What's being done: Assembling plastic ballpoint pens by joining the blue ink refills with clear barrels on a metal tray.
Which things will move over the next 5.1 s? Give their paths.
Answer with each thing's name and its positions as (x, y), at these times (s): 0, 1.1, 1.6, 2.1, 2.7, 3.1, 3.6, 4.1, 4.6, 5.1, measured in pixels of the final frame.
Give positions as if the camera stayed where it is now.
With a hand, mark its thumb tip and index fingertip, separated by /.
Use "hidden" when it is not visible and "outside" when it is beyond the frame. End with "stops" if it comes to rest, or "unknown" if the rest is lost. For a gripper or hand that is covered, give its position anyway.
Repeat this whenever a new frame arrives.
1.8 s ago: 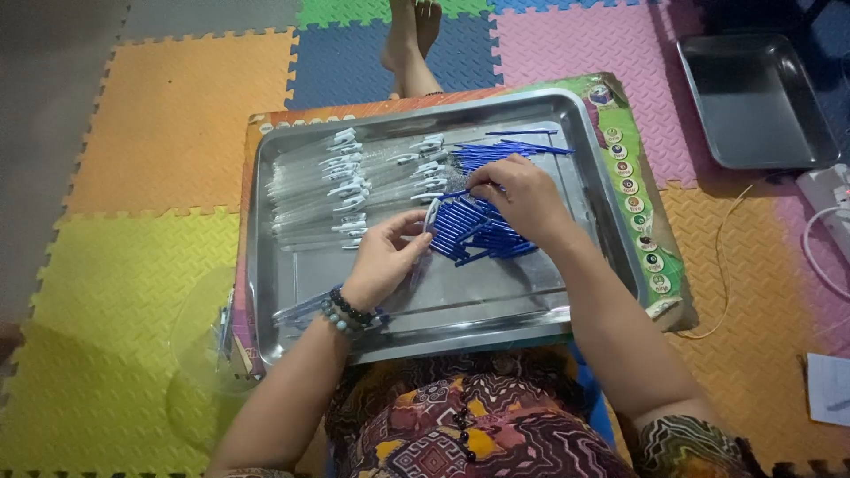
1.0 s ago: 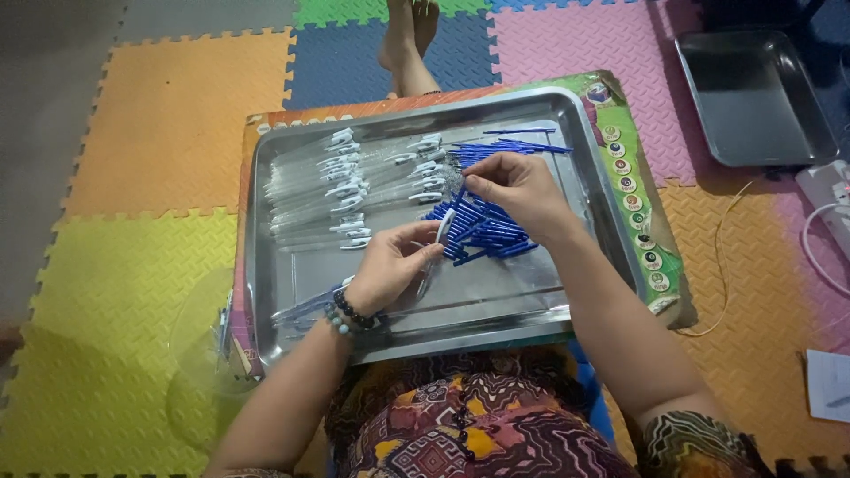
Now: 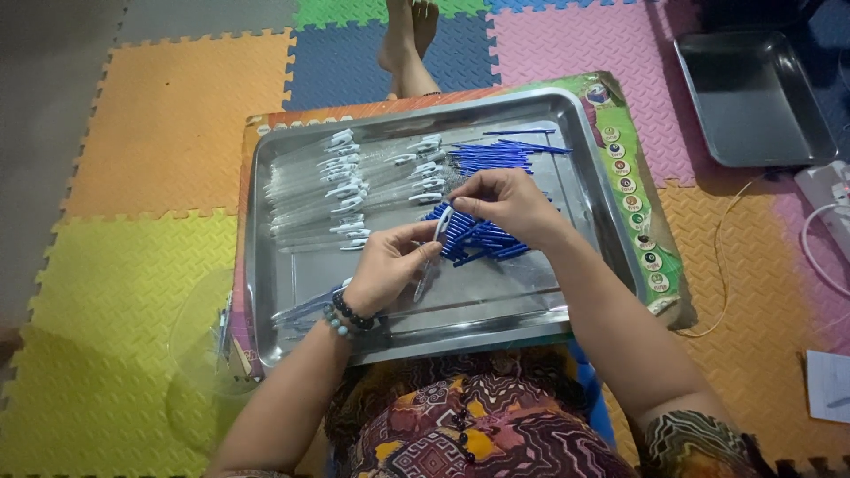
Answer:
clear pen barrel with white clip: (432, 252) (362, 255) (337, 290) (335, 297) hidden hidden hidden hidden hidden hidden
clear pen barrel with white clip: (323, 248) (323, 248) (323, 248) (337, 241) (448, 231) (447, 235) (446, 238) (444, 239) stops
short blue pen insert: (449, 210) (393, 238) (367, 275) (365, 280) hidden hidden hidden hidden hidden hidden
thin blue ink refill: hidden hidden hidden hidden hidden hidden hidden hidden (507, 159) (478, 180)
left hand: (441, 246)/(442, 224) (356, 269)/(372, 239) (330, 292)/(334, 280) (338, 255)/(347, 246) (454, 223)/(451, 189) (456, 231)/(455, 197) (453, 236)/(454, 201) (451, 234)/(452, 200) (450, 233)/(449, 200) (452, 240)/(455, 205)
right hand: (453, 206)/(452, 201) (502, 170)/(500, 164) (496, 185)/(494, 181) (493, 175)/(486, 167) (480, 174)/(475, 168) (474, 176)/(466, 172) (470, 178)/(464, 178) (520, 178)/(518, 171) (521, 159)/(514, 153) (483, 164)/(482, 166)

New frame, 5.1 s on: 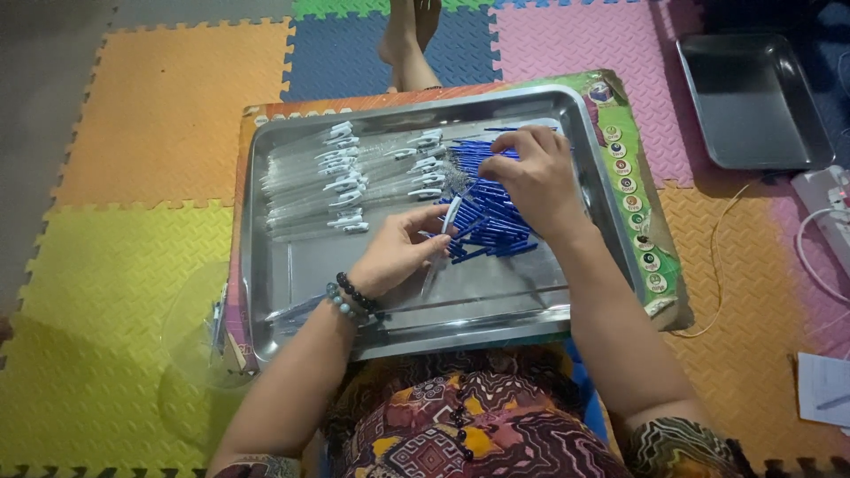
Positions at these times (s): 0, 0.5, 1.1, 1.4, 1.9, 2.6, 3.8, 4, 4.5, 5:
clear pen barrel with white clip: (440, 244) (441, 246) (432, 219) (425, 220) (420, 212) (444, 241) (442, 244) (442, 244) (443, 244) (345, 250)
short blue pen insert: hidden hidden hidden hidden (465, 234) (469, 184) (459, 199) (459, 199) (461, 200) (379, 236)
left hand: (447, 239)/(451, 204) (451, 248)/(457, 209) (435, 220)/(433, 173) (430, 216)/(436, 183) (417, 207)/(400, 156) (448, 236)/(454, 205) (447, 237)/(453, 206) (448, 237)/(455, 208) (448, 236)/(455, 208) (335, 264)/(358, 237)
right hand: (480, 163)/(479, 166) (477, 172)/(463, 177) (471, 176)/(458, 160) (490, 158)/(509, 100) (475, 239)/(473, 227) (477, 168)/(483, 147) (467, 187)/(465, 187) (465, 191)/(466, 193) (467, 192)/(464, 192) (484, 185)/(483, 179)

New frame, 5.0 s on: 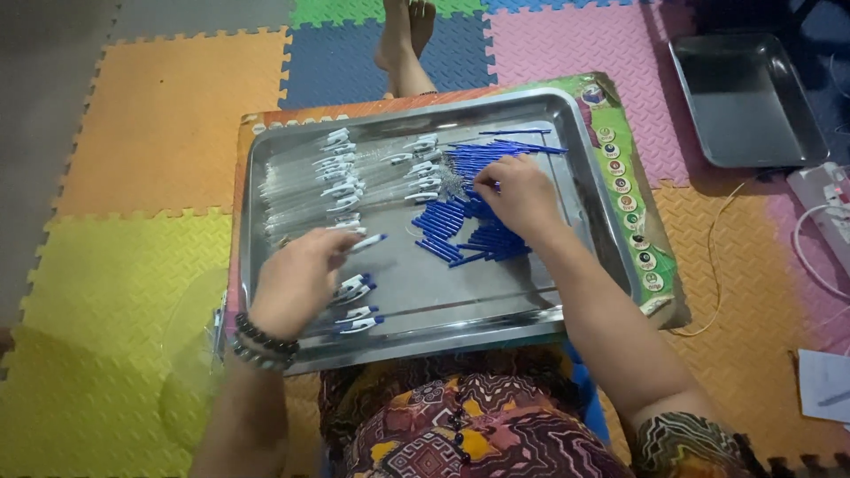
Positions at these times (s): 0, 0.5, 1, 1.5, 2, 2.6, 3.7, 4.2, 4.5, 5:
clear pen barrel with white clip: (343, 254) (323, 289) (323, 289) hidden hidden hidden hidden hidden hidden hidden
clear pen barrel with white clip: (318, 238) (318, 238) (320, 234) (427, 238) (429, 238) (427, 242) (423, 238) (424, 242) stops
short blue pen insert: (377, 239) (358, 274) (358, 274) hidden hidden hidden hidden hidden hidden hidden
left hand: (333, 268)/(356, 240) (317, 249)/(329, 235) (338, 237)/(341, 232) (439, 231)/(433, 210) (443, 237)/(438, 214) (442, 241)/(439, 218) (428, 226)/(428, 208) (432, 231)/(434, 212) (435, 234)/(437, 213) (442, 243)/(445, 222)
right hand: (481, 187)/(480, 182) (470, 198)/(472, 194) (473, 201)/(473, 197) (460, 181)/(460, 164) (449, 197)/(453, 187) (458, 195)/(451, 191) (515, 194)/(515, 189) (488, 169)/(476, 169) (485, 172)/(475, 174) (458, 195)/(445, 194)

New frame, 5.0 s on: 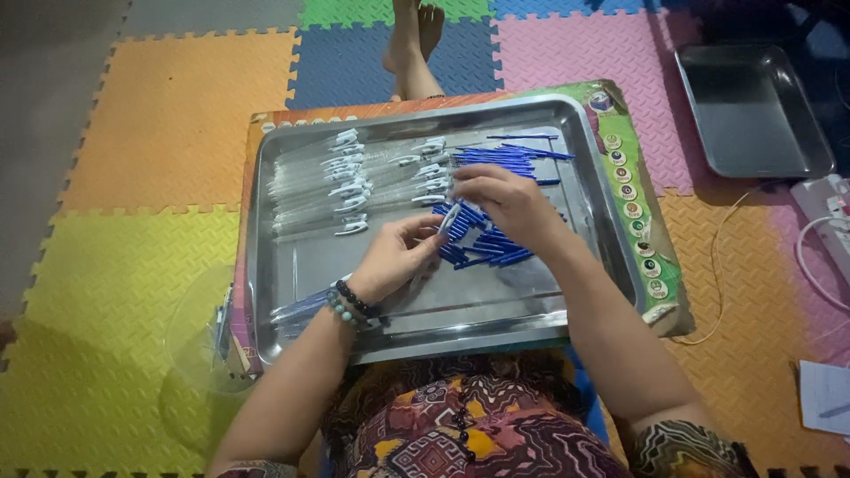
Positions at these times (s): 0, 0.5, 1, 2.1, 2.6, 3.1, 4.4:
clear pen barrel with white clip: (436, 243) (429, 228) (427, 224) (445, 250) (438, 242) (436, 245) (325, 271)
short blue pen insert: hidden (503, 202) (488, 181) (467, 198) (461, 199) (462, 201) (358, 255)
left hand: (448, 242)/(452, 221) (430, 227)/(424, 185) (427, 225)/(409, 169) (452, 253)/(456, 212) (443, 237)/(448, 213) (443, 237)/(448, 216) (314, 282)/(330, 266)
right hand: (466, 194)/(453, 192) (506, 208)/(507, 203) (486, 183)/(490, 171) (474, 180)/(474, 171) (473, 187)/(469, 182) (468, 192)/(464, 194) (480, 205)/(482, 201)

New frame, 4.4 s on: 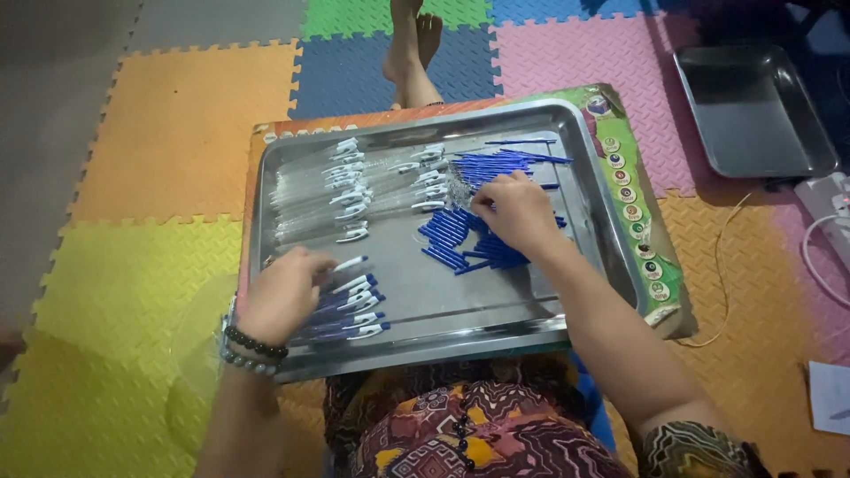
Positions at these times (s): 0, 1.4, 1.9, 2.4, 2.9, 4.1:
clear pen barrel with white clip: (321, 242) (435, 236) (437, 245) stops
left hand: (314, 288)/(329, 271) (441, 233)/(448, 210) (440, 240)/(446, 219) (437, 242)/(445, 221) (432, 235)/(438, 213) (432, 241)/(439, 221)
right hand: (478, 209)/(480, 204) (477, 178)/(471, 174) (465, 193)/(460, 188) (461, 199)/(451, 196) (518, 196)/(518, 193) (487, 175)/(478, 173)

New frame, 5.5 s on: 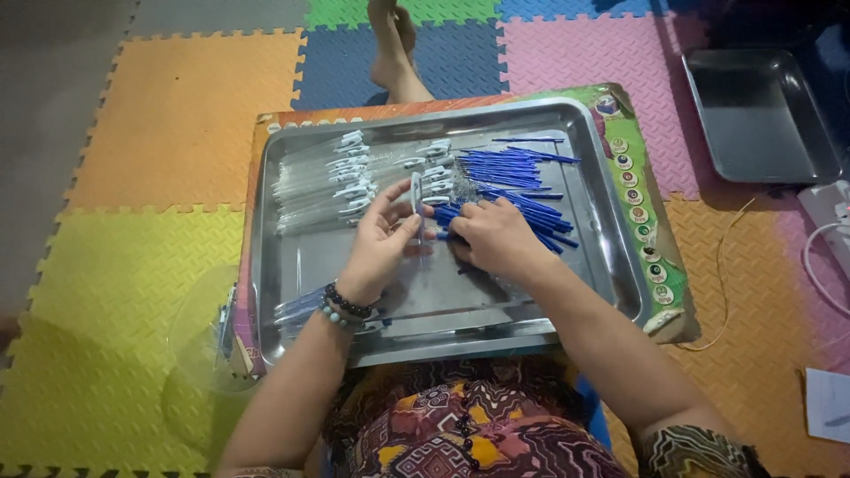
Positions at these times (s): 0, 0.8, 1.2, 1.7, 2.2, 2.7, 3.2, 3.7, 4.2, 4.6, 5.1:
clear pen barrel with white clip: (418, 219) (432, 247) (439, 253) (442, 256) (442, 251) (442, 252) (443, 252) (354, 243) (328, 274) (327, 275) hidden
clear pen barrel with white clip: (323, 228) (323, 228) (323, 228) (323, 228) (323, 228) (323, 228) (323, 228) (323, 228) (323, 228) (328, 225) (366, 225)
short blue pen insert: hidden (459, 196) (468, 195) (465, 203) (457, 207) (458, 208) (459, 208) (390, 223) (363, 257) (362, 257) hidden
left hand: (416, 216)/(409, 179) (437, 242)/(444, 207) (442, 252)/(453, 215) (444, 252)/(454, 215) (444, 248)/(452, 215) (443, 250)/(452, 217) (444, 249)/(452, 217) (350, 250)/(371, 225) (314, 281)/(337, 263) (333, 234)/(336, 223) (379, 225)/(388, 206)
right hand: (456, 249)/(462, 232) (474, 190)/(465, 186) (476, 186)/(474, 172) (473, 190)/(472, 182) (465, 199)/(459, 200) (464, 204)/(459, 203) (464, 205)/(462, 207) (489, 180)/(490, 175) (483, 191)/(483, 185) (489, 189)/(488, 181) (495, 173)/(488, 164)

